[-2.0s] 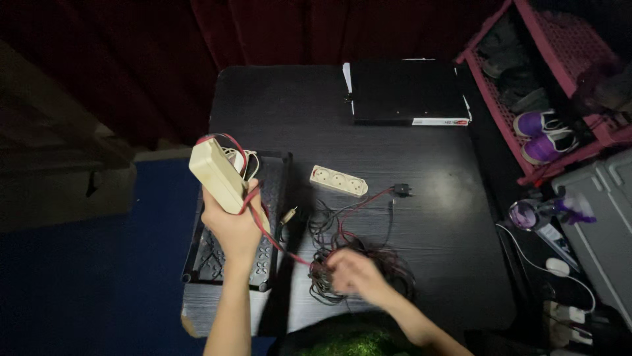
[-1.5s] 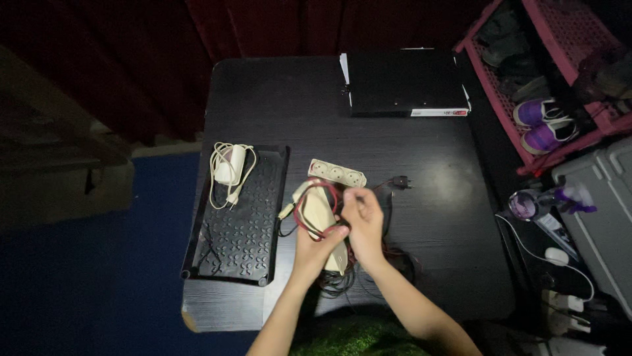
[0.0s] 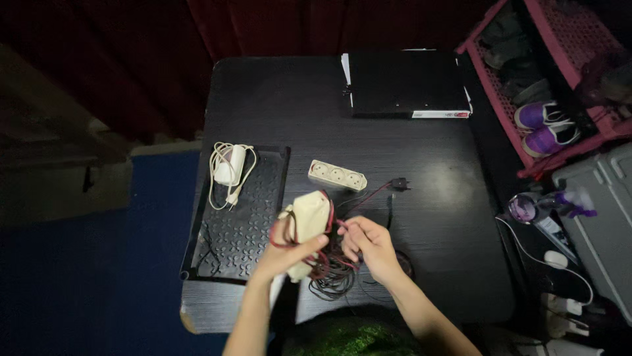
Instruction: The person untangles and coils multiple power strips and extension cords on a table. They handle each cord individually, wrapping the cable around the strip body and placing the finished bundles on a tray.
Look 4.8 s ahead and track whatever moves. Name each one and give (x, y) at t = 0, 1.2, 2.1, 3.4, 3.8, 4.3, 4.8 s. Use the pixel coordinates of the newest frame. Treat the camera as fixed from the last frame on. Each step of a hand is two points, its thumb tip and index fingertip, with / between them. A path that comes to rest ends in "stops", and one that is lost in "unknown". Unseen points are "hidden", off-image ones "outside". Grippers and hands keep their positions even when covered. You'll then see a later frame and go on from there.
cream power strip with red and black cord: (307, 233) (283, 236) (280, 236) (134, 276) (50, 334) (278, 246) (305, 257)
left hand: (321, 240)/(320, 219) (300, 238)/(295, 219) (298, 235)/(288, 210) (93, 297)/(120, 247) outside (292, 244)/(285, 214) (323, 255)/(319, 236)
right hand: (352, 226)/(342, 234) (335, 247)/(328, 239) (356, 224)/(352, 220) (341, 246)/(347, 240) (387, 229)/(391, 237) (363, 228)/(350, 227) (332, 277)/(322, 270)

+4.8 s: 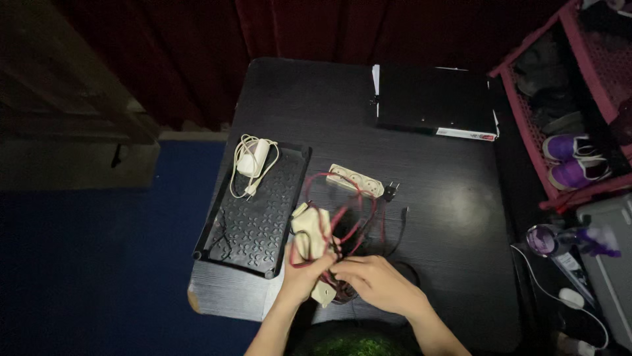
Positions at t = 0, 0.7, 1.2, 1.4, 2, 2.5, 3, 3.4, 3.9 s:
cream power strip with red and black cord: (315, 252) (248, 268) (314, 290) (308, 292) (244, 205) (272, 187) (265, 177) (273, 179) (282, 178)
left hand: (333, 252)/(331, 233) (260, 282)/(262, 236) (324, 293)/(315, 257) (313, 290)/(305, 262) (255, 191)/(248, 184) (263, 174)/(267, 176) (244, 158)/(229, 133) (270, 180)/(263, 159) (321, 236)/(309, 211)
right hand: (339, 275)/(330, 267) (381, 218)/(372, 220) (316, 262)/(311, 248) (301, 259)/(298, 241) (262, 200)/(268, 172) (266, 172)/(297, 160) (258, 167)/(278, 149) (290, 183)/(303, 164) (390, 243)/(386, 230)

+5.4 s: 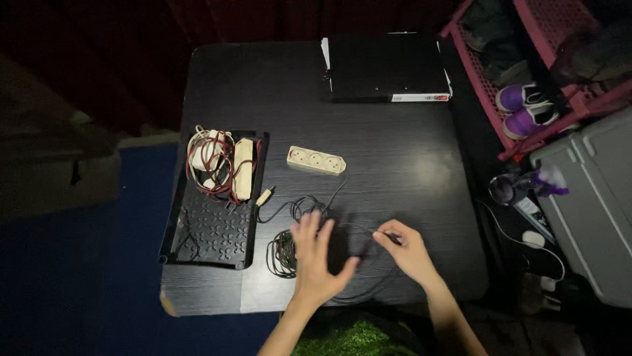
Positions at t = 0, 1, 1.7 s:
thick black cable: (377, 267) (303, 279) (300, 249)
left hand: (352, 257)/(327, 220) (284, 304)/(235, 233) (300, 285)/(308, 290)
right hand: (377, 236)/(378, 235) (337, 272)/(336, 262) (291, 199)/(286, 206)

